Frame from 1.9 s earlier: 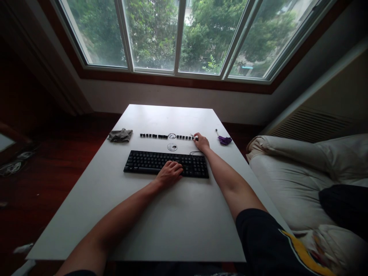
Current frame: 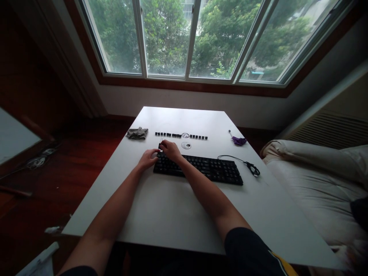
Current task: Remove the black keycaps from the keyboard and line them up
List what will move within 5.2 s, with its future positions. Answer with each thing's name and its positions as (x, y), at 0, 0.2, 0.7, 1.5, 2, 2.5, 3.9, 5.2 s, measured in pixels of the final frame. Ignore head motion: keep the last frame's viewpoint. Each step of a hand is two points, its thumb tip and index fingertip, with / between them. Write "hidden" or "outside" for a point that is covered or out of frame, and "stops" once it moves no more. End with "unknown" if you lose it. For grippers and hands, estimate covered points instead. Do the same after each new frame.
black keycap: hidden hidden hidden hidden hidden hidden (161, 151) (152, 151)
right hand: (161, 146)/(161, 146) (161, 146)/(161, 147) (161, 153)/(160, 151) (164, 148)/(166, 147) (163, 149)/(164, 147) (163, 149)/(164, 147) (167, 145)/(169, 145) (169, 144)/(171, 144)

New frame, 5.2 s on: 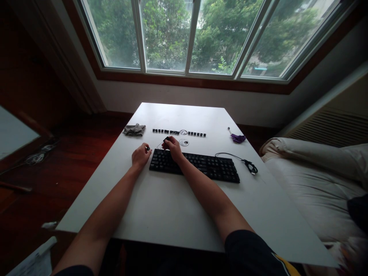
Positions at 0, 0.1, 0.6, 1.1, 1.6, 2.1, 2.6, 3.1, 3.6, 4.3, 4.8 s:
black keycap: (148, 148) (147, 149) (147, 150) (148, 150) (150, 151) (151, 150) (151, 150) (151, 150) (151, 149) (156, 147) (150, 144)

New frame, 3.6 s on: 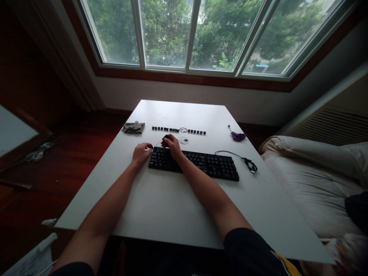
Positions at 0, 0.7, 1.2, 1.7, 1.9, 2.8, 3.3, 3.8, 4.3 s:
wire keycap puller: (162, 140) (163, 139) (163, 139) (164, 139) (164, 139) (164, 139) (161, 140) (158, 141) (158, 147)
black keycap: (151, 147) (155, 144) (149, 141) (150, 131) stops
left hand: (151, 149)/(153, 147) (154, 147)/(154, 144) (150, 142)/(149, 141) (150, 133)/(151, 131) (149, 131)/(150, 129) (146, 132)/(147, 129) (151, 142)/(153, 141) (155, 147)/(157, 146) (156, 148)/(157, 147)
right hand: (164, 139)/(166, 139) (164, 138)/(165, 139) (164, 139)/(166, 139) (165, 138)/(166, 139) (165, 138)/(166, 139) (164, 140)/(163, 139) (160, 143)/(159, 143) (159, 146)/(158, 145) (160, 150)/(158, 150)

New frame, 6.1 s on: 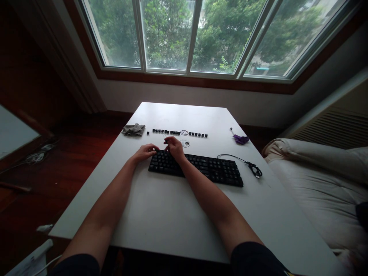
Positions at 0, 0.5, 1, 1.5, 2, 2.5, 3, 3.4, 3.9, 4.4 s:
wire keycap puller: (167, 143) (165, 141) (165, 145) (164, 143) (157, 146) (161, 144) (159, 146) (155, 150) (164, 145) (164, 144)
right hand: (167, 140)/(166, 139) (170, 137)/(168, 139) (166, 139)/(163, 145) (164, 139)/(161, 146) (155, 150)/(156, 149) (159, 146)/(159, 145) (157, 148)/(157, 147) (154, 155)/(155, 153) (162, 143)/(162, 147) (161, 142)/(161, 146)

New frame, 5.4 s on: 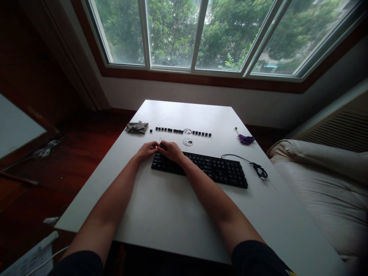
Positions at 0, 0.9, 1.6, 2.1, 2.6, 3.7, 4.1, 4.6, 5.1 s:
black keycap: hidden (164, 145) (161, 143) (157, 142) (157, 142) (156, 134) (156, 131) stops
left hand: (159, 149)/(159, 148) (159, 150)/(160, 148) (160, 144)/(161, 143) (156, 142)/(158, 140) (157, 142)/(159, 138) (157, 136)/(158, 133) (157, 132)/(157, 130) stops
right hand: (158, 149)/(160, 149) (168, 139)/(167, 140) (165, 143)/(164, 141) (169, 140)/(168, 139) stops

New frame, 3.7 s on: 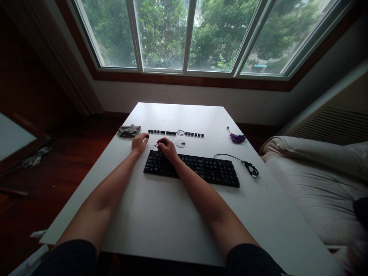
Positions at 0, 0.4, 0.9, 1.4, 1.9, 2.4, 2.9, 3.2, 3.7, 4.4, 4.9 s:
left hand: (148, 138)/(149, 136) (149, 135)/(149, 132) (148, 135)/(149, 132) (149, 135)/(152, 133) (148, 135)/(149, 133) (147, 135)/(148, 132) (144, 135)/(145, 132) (144, 135)/(146, 133) (143, 134)/(146, 131) (148, 142)/(152, 138) (154, 152)/(157, 150)

